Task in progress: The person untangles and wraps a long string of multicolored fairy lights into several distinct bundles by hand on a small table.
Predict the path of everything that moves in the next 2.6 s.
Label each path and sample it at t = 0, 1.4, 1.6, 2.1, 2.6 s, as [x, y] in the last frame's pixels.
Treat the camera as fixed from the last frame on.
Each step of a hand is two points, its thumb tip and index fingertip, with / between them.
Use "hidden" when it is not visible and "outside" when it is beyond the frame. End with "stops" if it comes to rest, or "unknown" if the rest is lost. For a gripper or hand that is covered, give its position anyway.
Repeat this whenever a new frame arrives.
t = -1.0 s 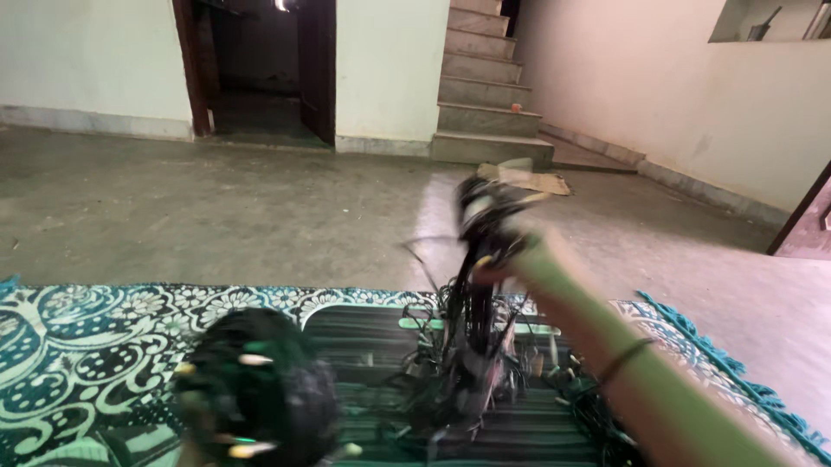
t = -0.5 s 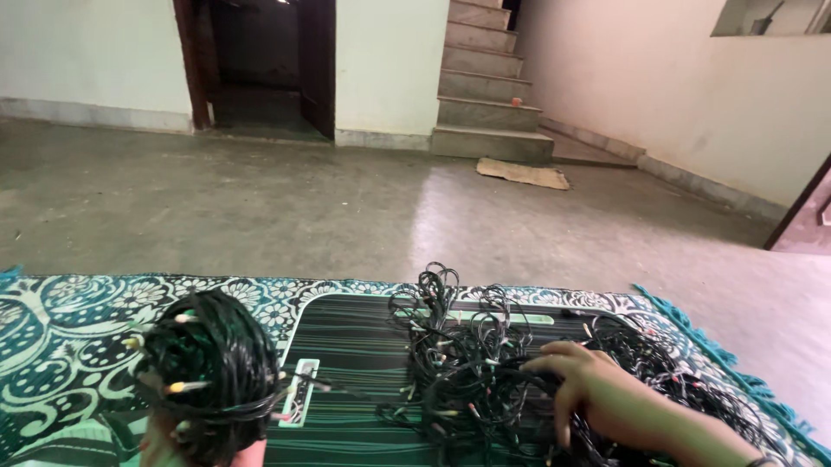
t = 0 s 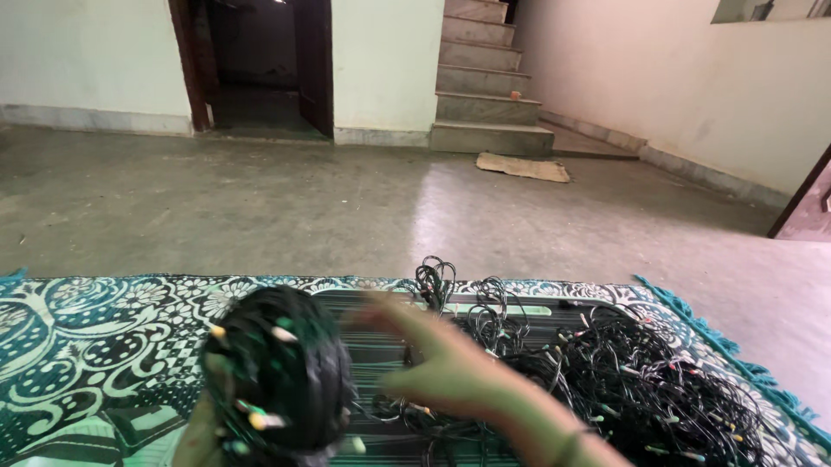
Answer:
wound ball of fairy lights: [278, 374] [378, 430] [395, 436] [187, 411] [257, 351]
left hand: [207, 358]/[251, 323] [353, 401]/[367, 376] [357, 410]/[387, 396] [184, 373]/[277, 374] [222, 371]/[188, 366]
right hand: [387, 382]/[360, 310] [414, 362]/[400, 358] [423, 368]/[412, 351] [429, 389]/[420, 400] [402, 448]/[402, 433]

